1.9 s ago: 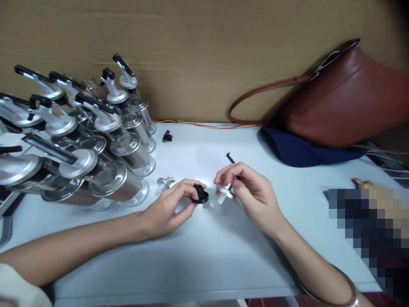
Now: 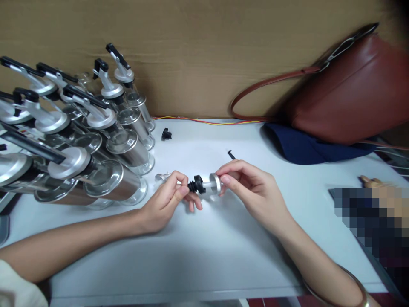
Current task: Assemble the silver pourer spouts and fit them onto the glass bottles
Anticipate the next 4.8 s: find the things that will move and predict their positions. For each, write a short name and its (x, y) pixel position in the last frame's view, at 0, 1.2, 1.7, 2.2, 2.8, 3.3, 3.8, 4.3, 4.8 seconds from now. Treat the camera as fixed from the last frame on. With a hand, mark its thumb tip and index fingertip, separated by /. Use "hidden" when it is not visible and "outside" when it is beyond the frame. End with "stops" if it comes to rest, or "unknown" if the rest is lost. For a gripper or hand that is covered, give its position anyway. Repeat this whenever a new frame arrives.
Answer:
black ribbed stopper: (196, 185) (197, 193) (196, 201) (191, 191) (201, 194) (199, 204) (198, 206) (199, 199) (199, 200)
silver pourer spout: (213, 184) (208, 193) (206, 199) (199, 189) (203, 185) (201, 196) (201, 200) (199, 190) (201, 188)
left hand: (189, 185)/(183, 192) (198, 201)/(193, 192) (199, 210)/(195, 204) (198, 196)/(186, 193) (195, 199)/(189, 197) (192, 211)/(198, 199) (193, 215)/(195, 205) (198, 209)/(197, 189) (200, 209)/(201, 192)
right hand: (217, 177)/(217, 178) (210, 197)/(216, 198) (208, 204)/(214, 205) (204, 193)/(194, 187) (202, 201)/(197, 195) (206, 215)/(200, 206) (205, 217)/(197, 208) (201, 207)/(199, 199) (204, 206)/(211, 203)

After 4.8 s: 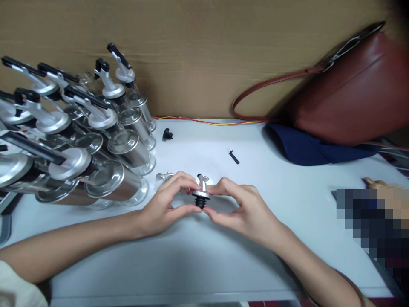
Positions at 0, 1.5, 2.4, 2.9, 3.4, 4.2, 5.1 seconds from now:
black spout lever: (234, 157) (230, 162) (216, 177) (211, 177) (209, 176) (209, 178) (203, 179)
left hand: (202, 210)/(202, 194) (198, 202)/(207, 190) (201, 211)/(204, 198) (201, 208)/(209, 199) (200, 206)/(207, 194) (200, 209)/(206, 195) (200, 211)/(204, 197)
right hand: (205, 208)/(213, 204) (237, 170)/(235, 173) (220, 177)/(217, 182) (219, 182)/(211, 182) (217, 184)/(211, 180) (220, 183)/(216, 178) (205, 204)/(205, 190)

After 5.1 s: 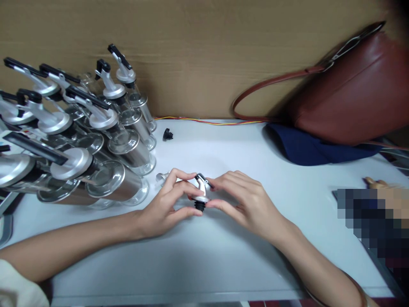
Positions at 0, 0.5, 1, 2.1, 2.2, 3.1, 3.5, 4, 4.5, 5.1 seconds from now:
black spout lever: (204, 179) (205, 180) (210, 187) (198, 184) (199, 184) (200, 178) (202, 182) (206, 186) (204, 182) (205, 182)
left hand: (200, 211)/(205, 197) (196, 198)/(203, 183) (195, 199)/(198, 195) (198, 216)/(201, 195) (199, 216)/(202, 195) (202, 215)/(209, 192) (198, 211)/(212, 188) (194, 209)/(213, 193) (190, 209)/(209, 197) (198, 207)/(202, 202)
right hand: (205, 204)/(206, 190) (210, 194)/(207, 191) (210, 203)/(225, 206) (210, 212)/(206, 200) (211, 213)/(206, 201) (211, 213)/(209, 200) (200, 209)/(207, 210) (199, 211)/(209, 213) (202, 210)/(208, 207) (202, 214)/(205, 201)

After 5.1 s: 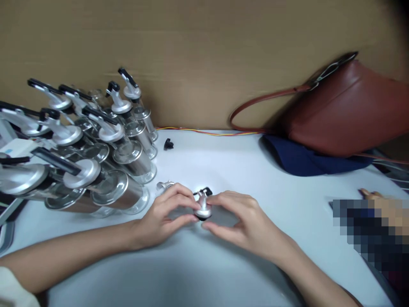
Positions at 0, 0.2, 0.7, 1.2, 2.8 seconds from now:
black ribbed stopper: (202, 217) (204, 218) (208, 218) (213, 219) (246, 190)
silver pourer spout: (203, 207) (205, 213) (207, 215) (216, 210) (250, 181)
black spout lever: (204, 192) (207, 205) (211, 208) (226, 198) (260, 166)
left hand: (197, 216)/(201, 211) (198, 220)/(202, 220) (198, 231)/(206, 230) (41, 41)/(69, 48) unknown
right hand: (201, 224)/(204, 210) (199, 223)/(198, 209) (207, 211)/(193, 206) (218, 204)/(206, 194) (256, 171)/(254, 159)

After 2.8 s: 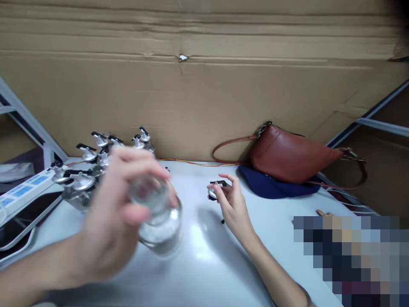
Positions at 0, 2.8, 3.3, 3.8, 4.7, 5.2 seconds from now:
silver pourer spout: (214, 192) (121, 264) (83, 213) (104, 189) (109, 188) (109, 188)
black spout lever: (219, 182) (123, 259) (78, 205) (103, 179) (108, 180) (108, 180)
glass bottle with steel sleeve: hidden (119, 286) (98, 236) (116, 212) (119, 214) (119, 214)
glass bottle with steel sleeve: (129, 202) (129, 202) (132, 203) (142, 203) (146, 203) (146, 203)
silver pourer with black lever: (117, 180) (117, 180) (121, 181) (135, 180) (145, 179) (145, 179)
steel-sleeved bottle with pourer: (101, 203) (101, 203) (101, 203) (100, 177) (90, 180) (84, 182)
steel-sleeved bottle with pourer: (75, 196) (75, 196) (75, 196) (68, 192) (53, 196) (39, 199)
right hand: (215, 184)/(217, 178) (117, 271)/(105, 268) (107, 230)/(145, 164) (120, 218)/(147, 164) unknown

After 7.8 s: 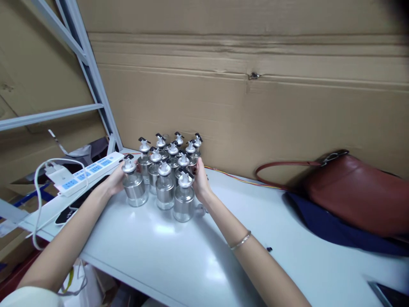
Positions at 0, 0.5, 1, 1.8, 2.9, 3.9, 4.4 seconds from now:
glass bottle with steel sleeve: (183, 203) (190, 212) (188, 232) (235, 243) (238, 254) (196, 226) (190, 197)
silver pourer with black lever: (185, 179) (195, 189) (195, 208) (257, 233) (267, 234) (240, 219) (250, 215)
right hand: (199, 156)/(185, 157) (210, 174)/(201, 163) (187, 220)/(188, 200) (259, 240)/(248, 218) (271, 240)/(255, 219) (244, 216)/(238, 224) (255, 211)/(249, 218)

